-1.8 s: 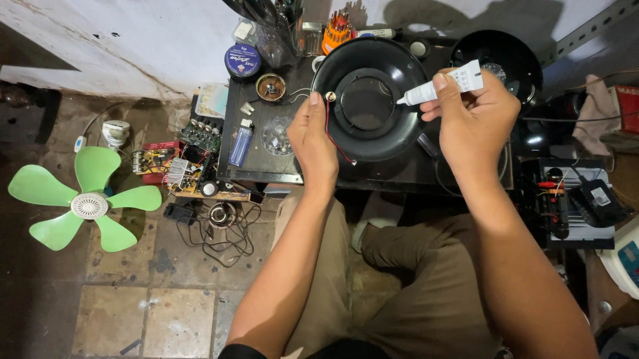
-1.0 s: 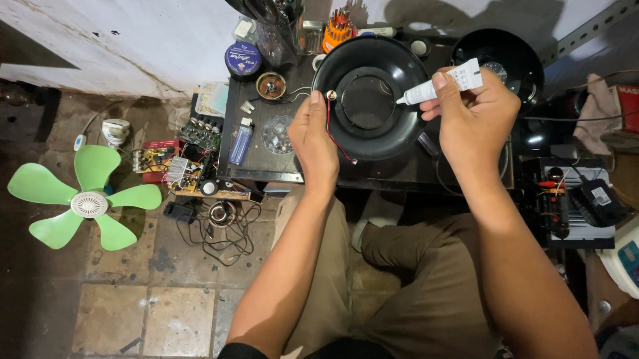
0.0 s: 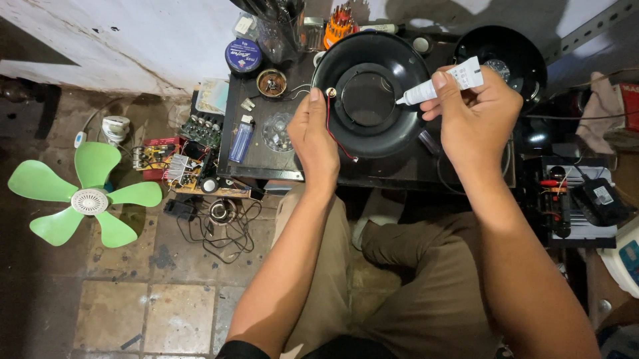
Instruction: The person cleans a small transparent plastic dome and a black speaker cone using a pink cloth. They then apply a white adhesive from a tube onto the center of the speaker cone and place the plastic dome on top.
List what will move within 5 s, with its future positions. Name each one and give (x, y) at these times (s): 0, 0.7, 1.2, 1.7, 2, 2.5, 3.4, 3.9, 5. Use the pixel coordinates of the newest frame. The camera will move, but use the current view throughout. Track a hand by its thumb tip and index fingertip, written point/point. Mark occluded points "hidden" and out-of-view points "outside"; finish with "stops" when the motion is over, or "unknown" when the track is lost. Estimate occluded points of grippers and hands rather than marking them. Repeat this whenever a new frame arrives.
white adhesive tube: (441, 84) (440, 85) (436, 88) (430, 92) (427, 93) (416, 99) (405, 103) (399, 104) (392, 103)
left hand: (314, 93)/(314, 125) (313, 92)/(314, 126) (312, 93)/(314, 125) (310, 93)/(311, 126) (310, 94)/(310, 126) (309, 98)/(330, 114) (312, 98)/(332, 111) (315, 97)/(334, 110) (320, 98)/(340, 111)
right hand: (439, 72)/(437, 77) (437, 73)/(435, 79) (432, 77)/(430, 82) (426, 82)/(424, 87) (424, 83)/(421, 88) (415, 88)/(411, 91) (399, 94)/(397, 97) (392, 96)/(391, 98) (385, 94)/(384, 96)

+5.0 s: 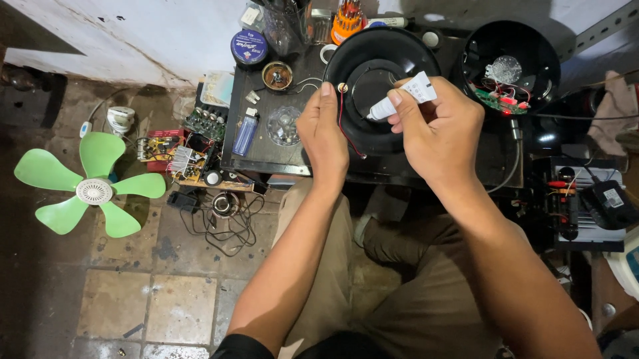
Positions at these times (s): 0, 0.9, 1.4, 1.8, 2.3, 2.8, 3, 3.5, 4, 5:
black round speaker cone: (381, 91) (387, 93) (392, 94) (394, 96) (398, 98) (409, 99) (408, 99) (406, 98) (402, 98) (372, 100)
white adhesive tube: (401, 97) (401, 93) (403, 87) (407, 82) (417, 72) (541, 46) (546, 45) (543, 43) (541, 44) (522, 52)
left hand: (326, 91)/(346, 105) (333, 93)/(351, 101) (337, 86)/(339, 117) (340, 87)/(340, 118) (345, 86)/(350, 116) (346, 86)/(342, 116) (348, 86)/(343, 117) (346, 85)/(357, 103) (341, 87)/(354, 82) (334, 88)/(347, 96)
right hand: (395, 88)/(393, 89) (394, 83)/(392, 84) (397, 79)/(397, 82) (401, 75)/(401, 77) (418, 61)/(416, 63) (572, 29)/(546, 32) (578, 29)/(553, 31) (577, 28)/(554, 27) (575, 29)/(560, 32) (527, 51)/(536, 56)

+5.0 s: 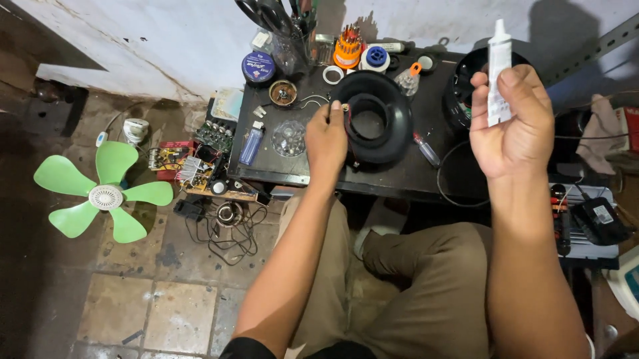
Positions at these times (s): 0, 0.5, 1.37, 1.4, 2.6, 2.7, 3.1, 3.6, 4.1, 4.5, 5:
white adhesive tube: (499, 76) (479, 78) (407, 106) (404, 105) (416, 119) (415, 121) (421, 127) (472, 193) (453, 178) (394, 147) (303, 177)
pink cloth: (600, 133) (600, 133) (600, 133) (600, 133) (605, 122) (605, 124) outside (472, 196) (489, 193) (471, 249) (407, 184)
left hand: (335, 104)/(347, 111) (338, 109)/(338, 106) (424, 101)/(423, 83) (420, 102)/(420, 85) (431, 118)/(438, 111) (432, 120)/(439, 112) (440, 130)/(448, 121) (470, 200)/(470, 207) (446, 175)/(458, 192) (395, 125)/(424, 136) (293, 161)/(329, 159)
right hand: (503, 74)/(511, 79) (481, 83)/(476, 51) (403, 116)/(411, 98) (402, 117)/(409, 101) (578, 145)/(598, 127) (590, 139)/(595, 134) outside (492, 193)/(494, 185) (521, 179)/(520, 173) (479, 226)/(475, 223) (417, 167)/(421, 155)

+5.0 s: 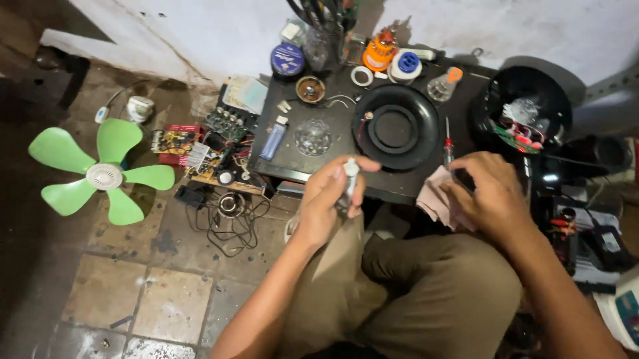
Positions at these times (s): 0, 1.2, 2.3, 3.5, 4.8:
white adhesive tube: (348, 183) (292, 177) (420, 140) (413, 142) (416, 138)
pink cloth: (439, 197) (458, 198) stops
left hand: (342, 167)/(374, 168) (282, 159)/(311, 154) (416, 134)/(431, 145) (421, 140)/(429, 138) (424, 139)/(434, 124)
right hand: (448, 180)/(453, 168) (317, 170)/(323, 169) (444, 116)/(448, 109) (437, 116)/(442, 108) (442, 118)/(449, 111)

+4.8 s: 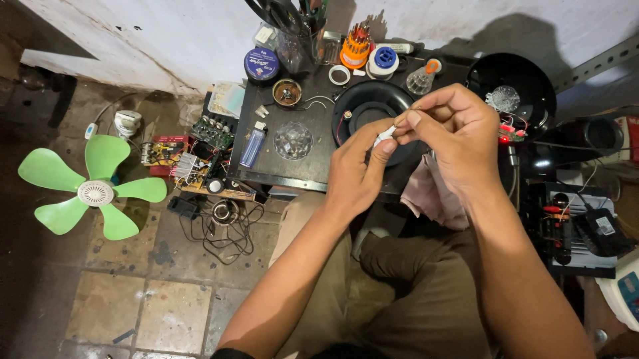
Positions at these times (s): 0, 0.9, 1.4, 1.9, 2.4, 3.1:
left hand: (391, 138)/(400, 122) (389, 138)/(401, 122) (394, 140)/(400, 123) (389, 138)/(403, 131) (394, 142)/(409, 132) (394, 144)/(408, 134)
right hand: (411, 114)/(417, 107) (411, 115)/(417, 107) (408, 115)/(413, 107) (412, 121)/(413, 114) (414, 133)/(424, 126) (412, 132)/(420, 127)

